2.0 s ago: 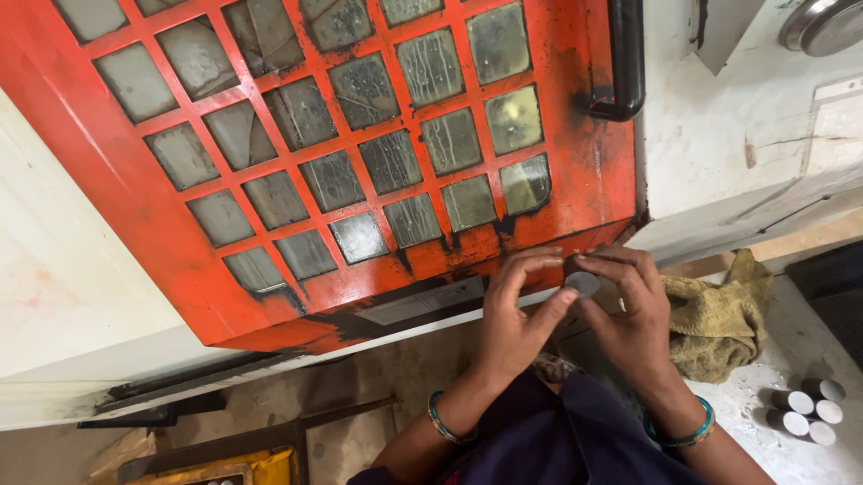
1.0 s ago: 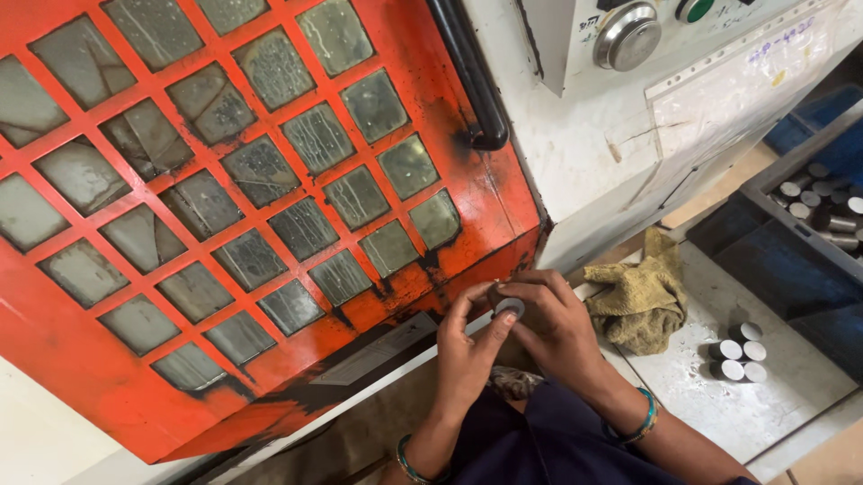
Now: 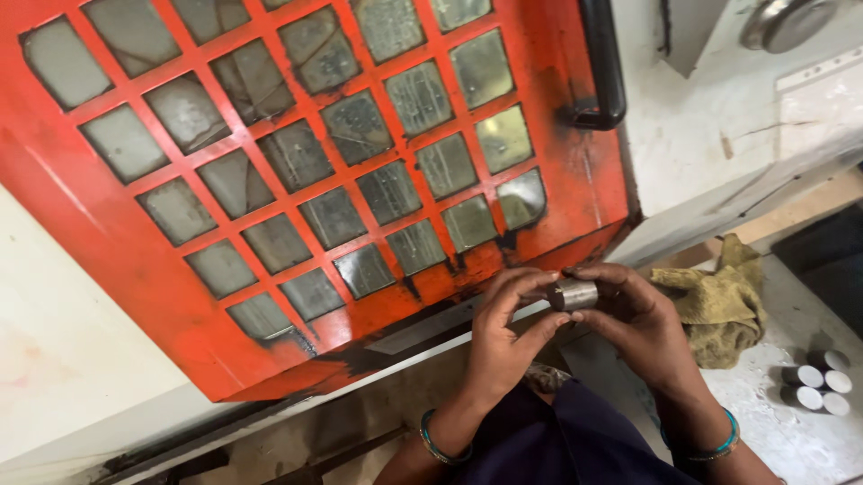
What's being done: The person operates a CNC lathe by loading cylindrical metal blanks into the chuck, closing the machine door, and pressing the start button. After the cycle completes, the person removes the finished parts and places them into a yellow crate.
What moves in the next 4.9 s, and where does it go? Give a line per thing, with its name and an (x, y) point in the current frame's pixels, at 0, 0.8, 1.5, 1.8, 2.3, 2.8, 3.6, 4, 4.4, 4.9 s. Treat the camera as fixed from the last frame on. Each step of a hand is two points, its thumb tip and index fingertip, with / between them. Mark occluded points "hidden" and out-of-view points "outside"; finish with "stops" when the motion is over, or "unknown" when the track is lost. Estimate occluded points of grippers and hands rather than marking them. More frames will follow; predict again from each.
cylindrical metal blank: (576, 295) (536, 292) (561, 268) (570, 263) (571, 263) (547, 274) (536, 283) stops
left hand: (567, 319)/(553, 275) (509, 286)/(512, 280) (503, 276)/(498, 266) (502, 269)/(510, 264) (523, 286)/(494, 237) (544, 297)/(526, 260) (538, 306)/(521, 270) (541, 305)/(523, 272) (543, 305)/(529, 277) (542, 303)/(527, 269)
right hand: (579, 315)/(580, 275) (545, 308)/(544, 271) (566, 290)/(569, 252) (576, 284)/(575, 246) (576, 284)/(573, 244) (559, 294)/(548, 259) (555, 301)/(542, 264) (556, 306)/(541, 263) (555, 302)/(540, 256) (555, 297)/(545, 260)

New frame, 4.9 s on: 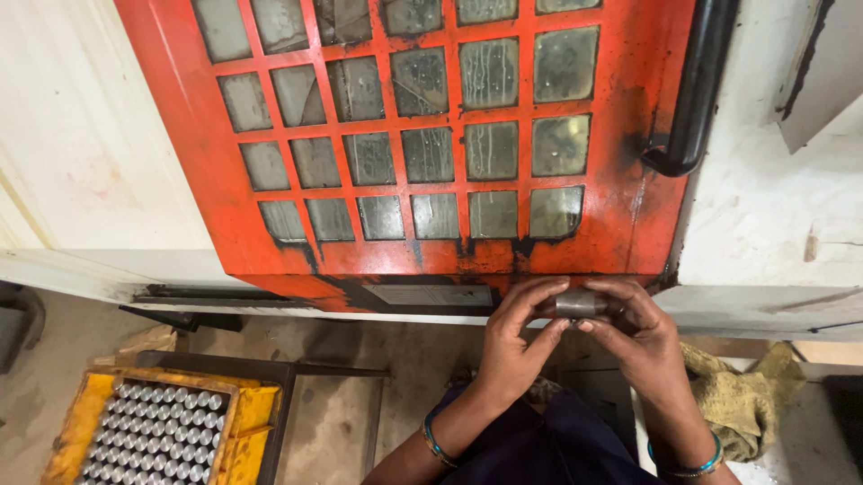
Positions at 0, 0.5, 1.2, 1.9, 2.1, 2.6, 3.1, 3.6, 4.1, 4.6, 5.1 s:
orange sliding machine door with window grid: (387, 85) (387, 85) (387, 85) (387, 85) (387, 85) (387, 85) (390, 82) (396, 79) (382, 79) (345, 86) (330, 101)
cylindrical metal blank: (576, 303) (596, 290) (608, 266) (604, 217) (602, 220) (607, 216) (676, 247) (682, 240) (682, 204) (667, 131) (621, 44)
left hand: (566, 324)/(565, 285) (565, 288)/(543, 221) (566, 223)/(570, 178) (555, 219)/(560, 180) (553, 220)/(560, 179) (554, 198)/(563, 171) (728, 97)/(740, 96) (715, 112)/(725, 108) (612, 113)/(619, 104) (530, 124)/(503, 113) (506, 187)/(476, 165)
right hand: (583, 326)/(589, 286) (597, 312)/(605, 274) (611, 285)/(620, 249) (597, 230)/(618, 211) (595, 232)/(611, 215) (599, 233)/(622, 207) (661, 260)/(699, 239) (666, 252)/(703, 226) (673, 222)/(700, 193) (665, 141)/(669, 120) (629, 9)/(622, 8)

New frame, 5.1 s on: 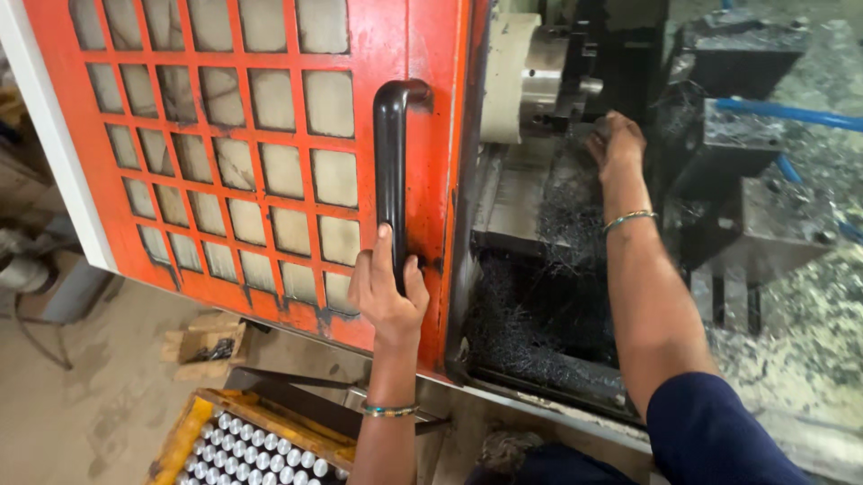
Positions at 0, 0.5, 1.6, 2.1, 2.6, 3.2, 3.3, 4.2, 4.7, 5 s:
orange sliding machine door with window grid: (213, 162) (202, 170) (200, 174) (201, 176) (203, 180) (200, 180) (200, 179) (201, 181) (202, 181) (205, 174)
cylindrical metal blank: (601, 129) hidden hidden (590, 95) stops
machined metal cylinder: (591, 86) (589, 90) (592, 103) (597, 128) stops
left hand: (409, 251)/(381, 227) (390, 287)/(364, 259) (390, 293)/(361, 266) (391, 293)/(363, 266) (386, 309)/(360, 282) (383, 310)/(354, 280) (380, 311)/(353, 280) (382, 310)/(354, 281) (382, 310)/(356, 280) (382, 302)/(353, 273)
right hand: (611, 99)/(608, 96) (588, 78)/(588, 90) (598, 79)/(590, 88) (595, 90)/(595, 87) (603, 84)/(597, 106) (601, 87)/(594, 109) (600, 87)/(595, 110) (601, 88)/(595, 113) (601, 85)/(596, 112) (598, 90)/(593, 94)

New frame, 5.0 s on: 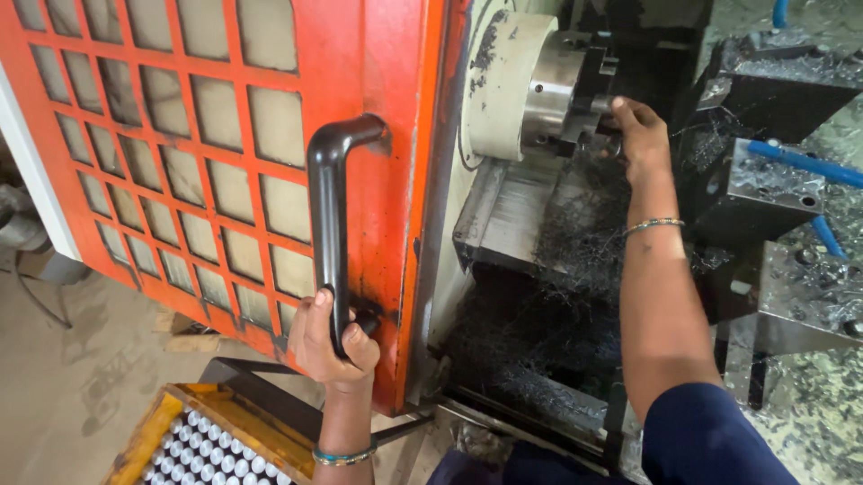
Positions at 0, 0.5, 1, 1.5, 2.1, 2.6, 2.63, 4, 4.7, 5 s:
orange sliding machine door with window grid: (164, 168) (173, 82) (225, 122) (331, 115) (617, 81) (589, 130) (589, 134) (462, 338) stops
cylindrical metal blank: (603, 105) (617, 92) (617, 92) hidden hidden hidden hidden hidden hidden hidden
machined metal cylinder: (607, 147) (606, 164) (604, 220) (860, 369) outside outside outside outside (319, 417) (330, 412)
left hand: (349, 322)/(321, 288) (372, 288)/(351, 255) (416, 259)/(389, 216) (587, 315)/(561, 253) outside outside outside outside/(623, 463) (300, 464)/(285, 437) (304, 455)/(297, 433)
right hand: (616, 95)/(611, 98) (633, 121)/(613, 130) (587, 229)/(602, 197) (834, 371)/outside outside outside outside outside/(657, 450) (326, 430)/(312, 406) (334, 419)/(327, 401)

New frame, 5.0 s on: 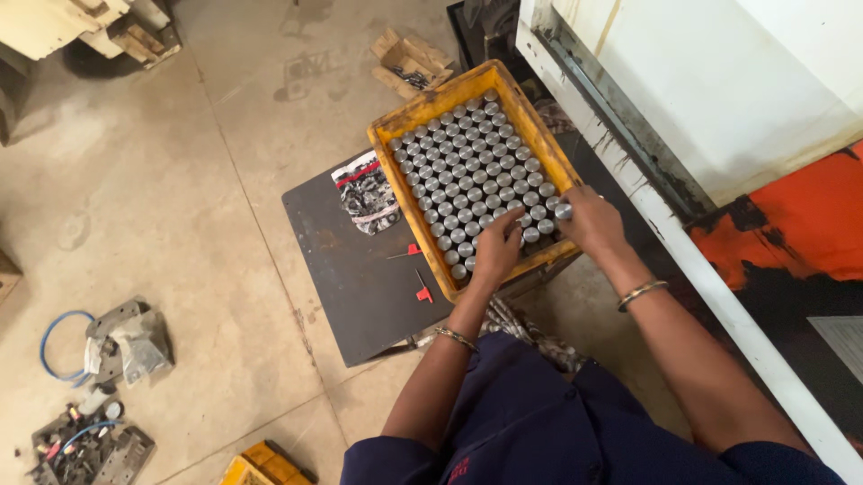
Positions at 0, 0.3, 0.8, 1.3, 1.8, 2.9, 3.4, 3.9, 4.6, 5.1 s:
left hand: (519, 227)/(522, 207) (518, 231)/(522, 213) (522, 229)/(526, 213) (536, 227)/(541, 211) (618, 223)/(633, 202) outside outside outside outside outside
right hand: (560, 219)/(564, 201) (566, 212)/(561, 202) (566, 206)/(561, 203) (549, 233)/(554, 217) (629, 261)/(656, 231) outside outside outside outside outside

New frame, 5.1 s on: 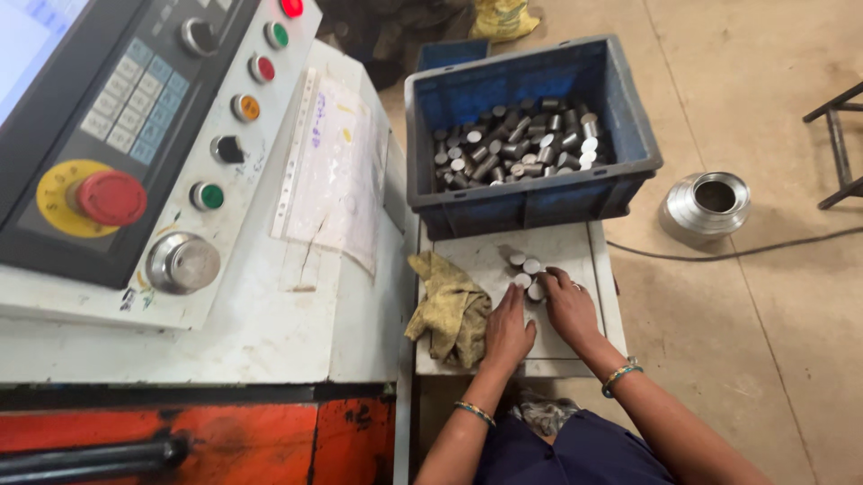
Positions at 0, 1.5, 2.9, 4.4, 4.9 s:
cylindrical metal blank: (546, 279) (549, 288) (486, 293) outside outside
left hand: (532, 322)/(517, 283) (524, 324)/(507, 287) (481, 311)/(470, 290) outside outside
right hand: (551, 298)/(542, 273) (542, 298)/(546, 279) (491, 304)/(486, 279) (194, 471)/(155, 452) outside/(157, 482)

